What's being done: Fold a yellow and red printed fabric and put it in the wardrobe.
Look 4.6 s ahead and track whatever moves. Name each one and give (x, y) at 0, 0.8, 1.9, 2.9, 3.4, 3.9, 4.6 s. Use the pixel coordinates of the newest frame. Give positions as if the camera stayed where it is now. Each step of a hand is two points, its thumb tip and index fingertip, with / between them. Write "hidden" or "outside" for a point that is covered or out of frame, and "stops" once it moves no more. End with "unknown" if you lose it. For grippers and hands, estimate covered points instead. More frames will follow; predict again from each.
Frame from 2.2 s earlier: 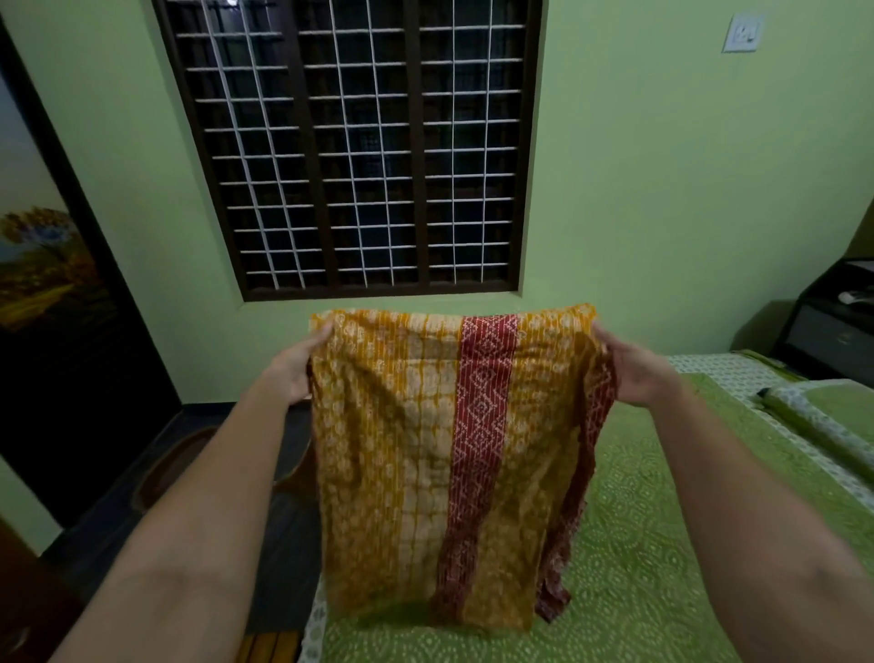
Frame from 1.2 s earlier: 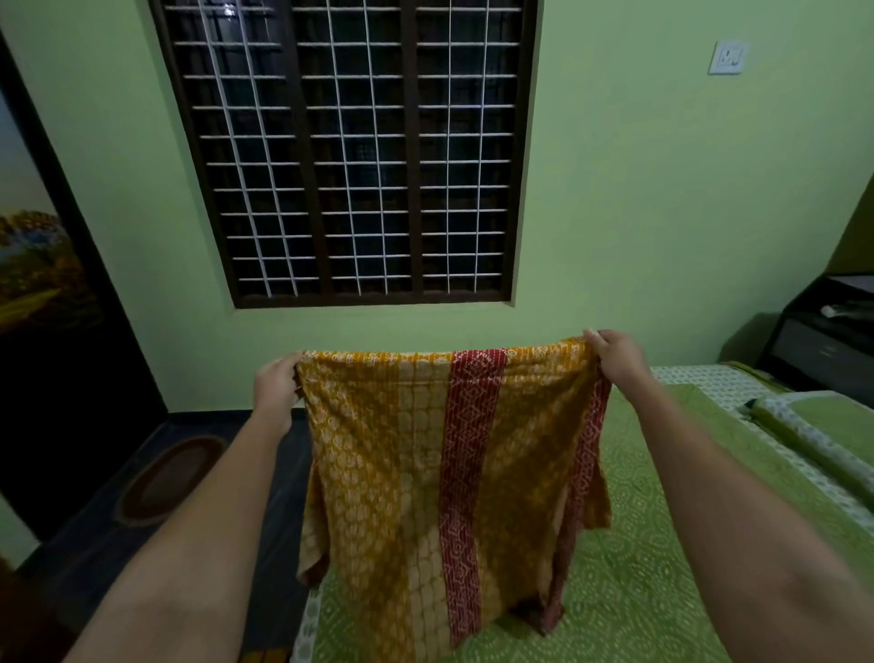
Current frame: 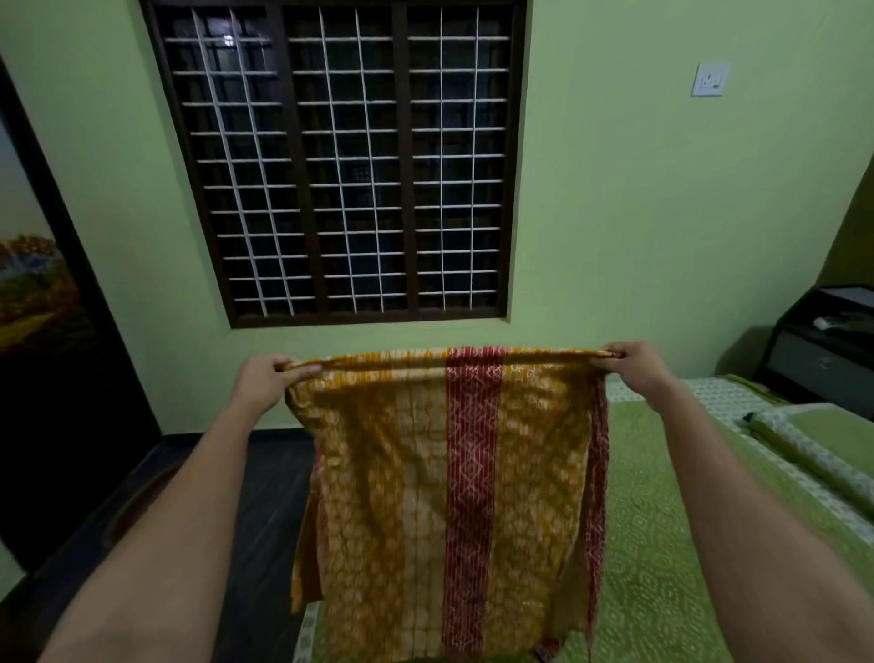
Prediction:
yellow and red printed fabric: (451, 506) (469, 404) (460, 430) (522, 535) (749, 662) outside (819, 453)
left hand: (321, 366)/(307, 376) (433, 216)/(442, 208) (436, 244)/(446, 250) (472, 337)/(485, 339) (669, 412)/(657, 418) outside (764, 369)/(768, 370)
right hand: (587, 359)/(594, 365) (517, 205)/(513, 207) (498, 323)/(501, 317) (634, 384)/(665, 367) outside outside outside

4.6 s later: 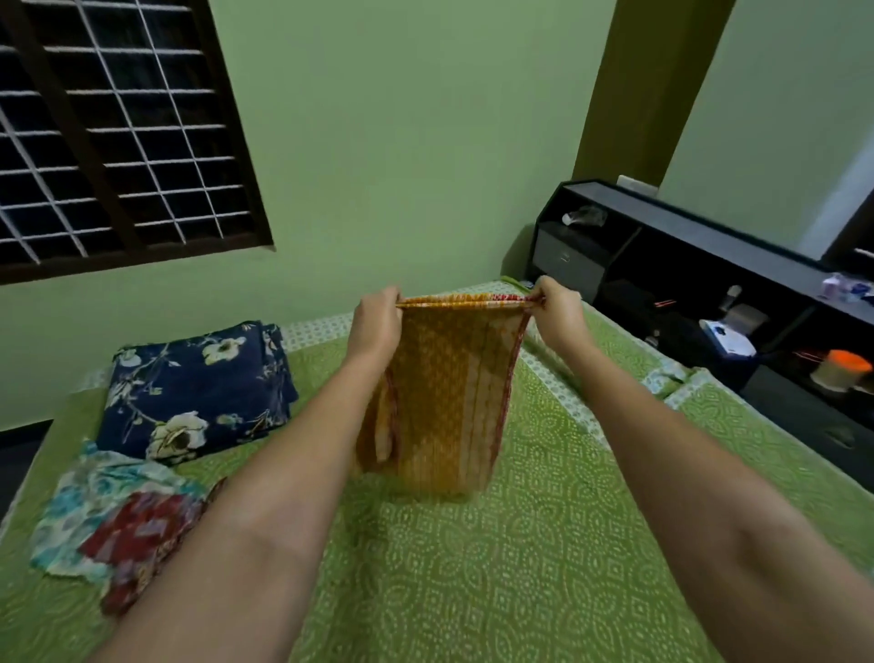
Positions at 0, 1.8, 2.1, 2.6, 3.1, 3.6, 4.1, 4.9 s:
yellow and red printed fabric: (444, 396) (468, 604) (466, 605) (463, 592) (459, 584) (465, 600) (464, 603) (464, 591)
left hand: (388, 310)/(395, 311) outside (449, 567)/(442, 565) (444, 558)/(438, 559) (427, 564)/(419, 558) (475, 630)/(465, 594) (448, 515)/(438, 530) (464, 568)/(453, 545)
right hand: (546, 309)/(534, 305) outside (455, 515)/(459, 519) (448, 486)/(452, 487) (430, 484)/(427, 480) (478, 480)/(491, 461) (477, 482)/(479, 461) (472, 561)/(466, 535)

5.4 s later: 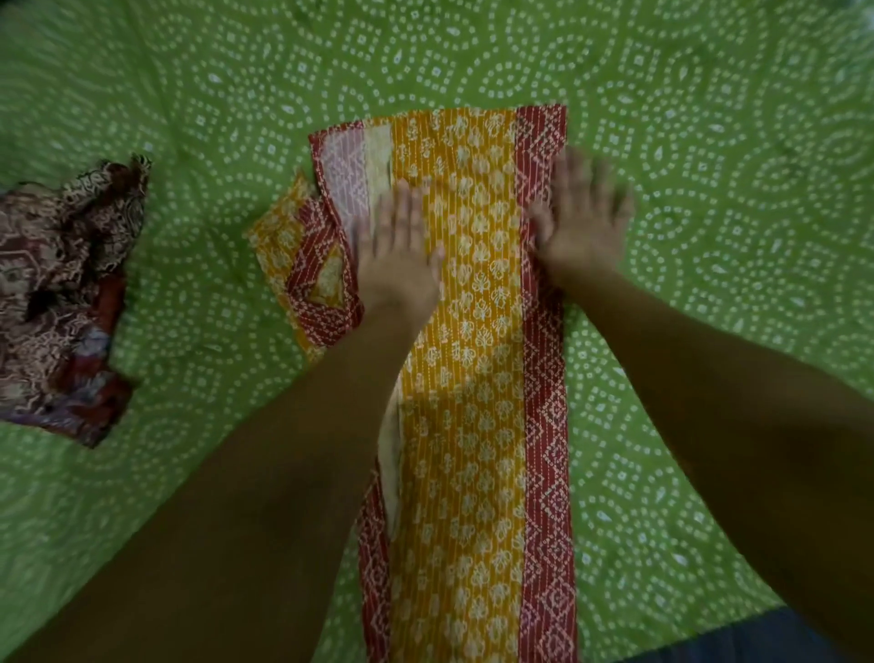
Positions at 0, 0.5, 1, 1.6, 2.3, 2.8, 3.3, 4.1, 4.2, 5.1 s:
yellow and red printed fabric: (462, 376) (455, 377) (452, 389) (426, 406) (399, 408) (418, 400) (404, 407) (400, 399) (398, 399) (359, 418)
left hand: (438, 238)/(406, 186) (447, 513)/(429, 452) (277, 245)/(313, 267) (129, 426)/(142, 424) (96, 475)/(100, 474) (149, 419)/(136, 386) (254, 344)/(272, 318) (143, 379)/(113, 391) (164, 392)/(110, 389) (74, 409)/(95, 397)
right hand: (535, 200)/(571, 151) (475, 454)/(476, 413) (458, 377)/(466, 364) (315, 441)/(344, 394) (265, 451)/(224, 402) (300, 315)/(334, 284) (241, 359)/(240, 356) (270, 422)/(293, 390) (269, 425)/(285, 392) (206, 441)/(167, 404)

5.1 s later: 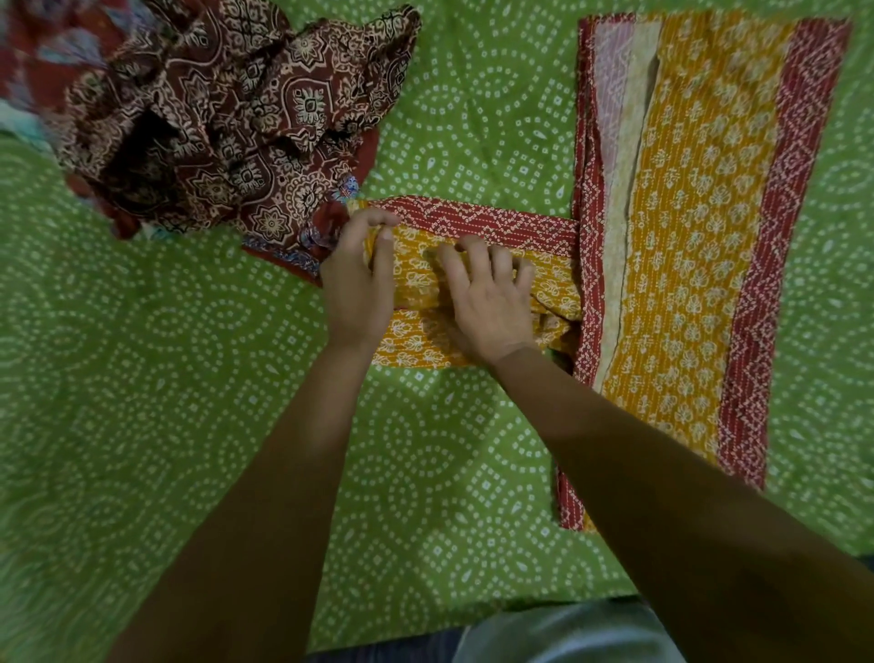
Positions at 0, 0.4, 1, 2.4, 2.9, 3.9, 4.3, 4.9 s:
yellow and red printed fabric: (669, 273) (671, 275) (668, 276) (715, 287) (693, 289) (673, 281) (705, 207) (681, 271)
left hand: (387, 230)/(400, 225) (392, 244)/(387, 210) (377, 283)/(381, 247) (778, 342)/(773, 341) (657, 345)/(624, 280) (564, 394)/(608, 368) (667, 219)/(608, 250) (590, 354)/(579, 388)
right hand: (448, 299)/(443, 250) (511, 285)/(494, 254) (506, 306)/(487, 271) (784, 275)/(717, 295) (780, 315)/(770, 317) (746, 423)/(702, 386) (771, 249)/(719, 281) (747, 398)/(729, 409)

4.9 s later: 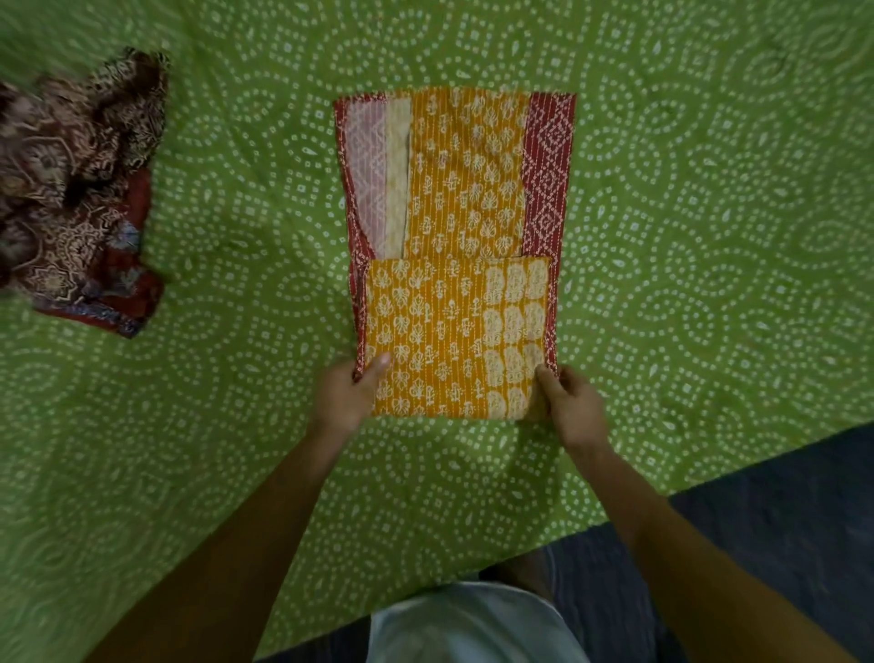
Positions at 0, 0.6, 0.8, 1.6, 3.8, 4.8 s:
yellow and red printed fabric: (457, 260) (459, 257) (465, 207) (451, 216) hidden hidden
left hand: (384, 354)/(374, 390) (376, 314)/(423, 272) (400, 232)/(422, 240) (445, 180)/(423, 138) unknown
right hand: (543, 368)/(535, 380) (553, 302)/(492, 283) (535, 238)/(524, 230) (468, 179)/(493, 139) unknown

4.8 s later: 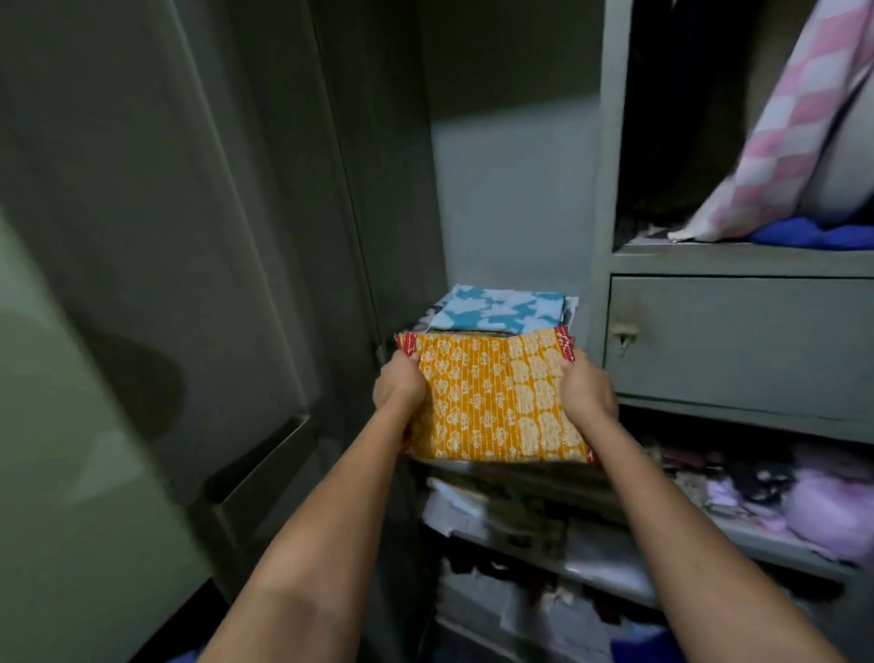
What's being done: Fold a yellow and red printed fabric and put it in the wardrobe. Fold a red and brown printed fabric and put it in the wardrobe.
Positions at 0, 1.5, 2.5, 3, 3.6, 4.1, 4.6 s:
yellow and red printed fabric: (492, 396) (485, 294) (392, 314) hidden hidden hidden hidden
left hand: (413, 353)/(415, 369) (479, 253)/(476, 253) (712, 384)/(743, 371) unknown
right hand: (576, 369)/(573, 353) (529, 273)/(554, 269) outside unknown

